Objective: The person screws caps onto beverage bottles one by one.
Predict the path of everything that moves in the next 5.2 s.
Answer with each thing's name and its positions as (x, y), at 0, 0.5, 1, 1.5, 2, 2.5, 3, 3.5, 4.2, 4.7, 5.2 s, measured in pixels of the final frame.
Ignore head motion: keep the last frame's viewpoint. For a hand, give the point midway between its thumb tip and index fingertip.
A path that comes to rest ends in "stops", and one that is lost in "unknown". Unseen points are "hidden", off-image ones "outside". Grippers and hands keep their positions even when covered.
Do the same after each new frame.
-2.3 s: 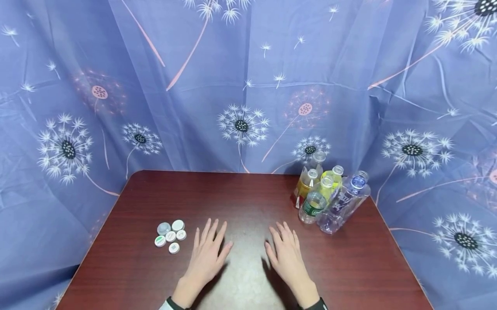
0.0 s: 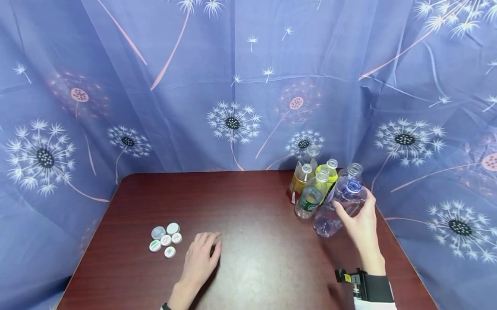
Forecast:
clear purple-tinted bottle: (340, 210) (325, 219) (298, 218) (269, 215) (257, 212) (247, 209) stops
white cap with faint red print: (165, 240) (165, 240) (165, 240) (165, 240) (165, 240) (165, 240) (165, 240) (167, 240) (168, 240) (185, 215) (233, 184)
left hand: (223, 239) (223, 238) (222, 239) (221, 240) (219, 242) (218, 242) (173, 232) (172, 239) (172, 240) (189, 215) (236, 185)
right hand: (353, 196) (337, 206) (308, 209) (276, 205) (261, 203) (251, 208) (251, 213) (257, 206) (256, 199) (248, 196) (249, 199)

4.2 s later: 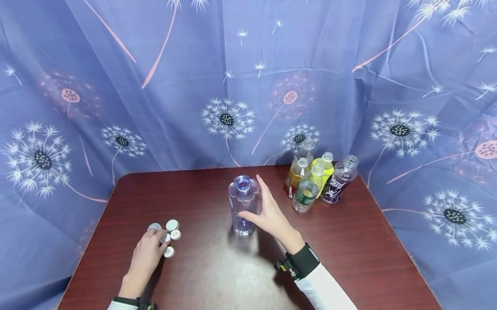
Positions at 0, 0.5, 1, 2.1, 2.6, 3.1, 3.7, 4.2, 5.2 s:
white cap with faint red print: (165, 239) (181, 213) (227, 180) (242, 182) stops
left hand: (170, 238) (185, 213) (230, 182) (248, 182) (248, 181) (247, 179) (247, 178) (247, 179) (248, 183)

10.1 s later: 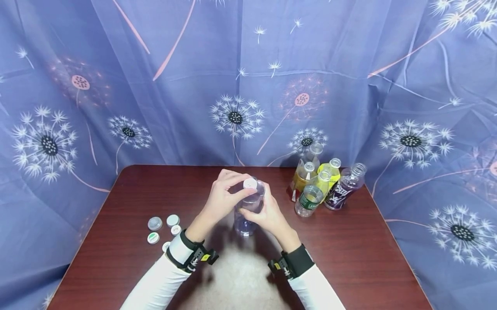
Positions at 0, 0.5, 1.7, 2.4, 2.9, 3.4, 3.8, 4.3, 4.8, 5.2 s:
clear purple-tinted bottle: (248, 208) (248, 207) (233, 198) (197, 179) (178, 170) (166, 164) stops
white cap with faint red print: (250, 183) (249, 184) (233, 174) (191, 154) (170, 145) (155, 138) stops
left hand: (256, 185) (253, 185) (236, 186) (196, 169) (173, 159) (159, 155) (158, 154) (175, 175) (225, 200) (245, 218)
right hand: (250, 197) (251, 198) (264, 216) (264, 220) (266, 221) (269, 221) (271, 222) (272, 220) (267, 219) (267, 220)

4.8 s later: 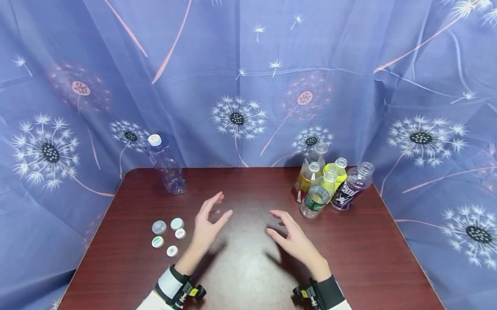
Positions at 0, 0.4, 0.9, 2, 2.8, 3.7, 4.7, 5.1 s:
clear bottle with green label: (317, 198) (317, 198) (317, 198) (316, 199) (280, 206) (252, 216) stops
left hand: (228, 203) (249, 221) (246, 220) (242, 222) (241, 223) (236, 226) (169, 233) (164, 239)
right hand: (271, 222) (271, 223) (310, 207) (322, 192) (284, 202) (256, 209) stops

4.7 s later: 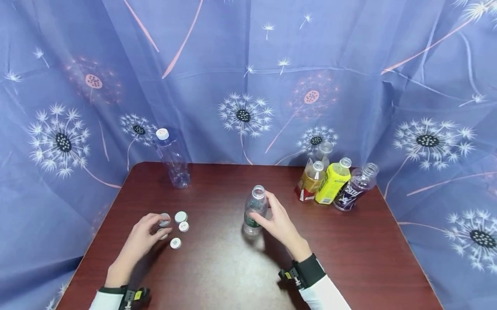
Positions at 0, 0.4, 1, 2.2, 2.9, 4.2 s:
white cap with green logo: (162, 234) (162, 233) (158, 230) (257, 187) stops
left hand: (174, 225) (168, 232) (165, 229) (261, 189) (263, 192) (264, 188)

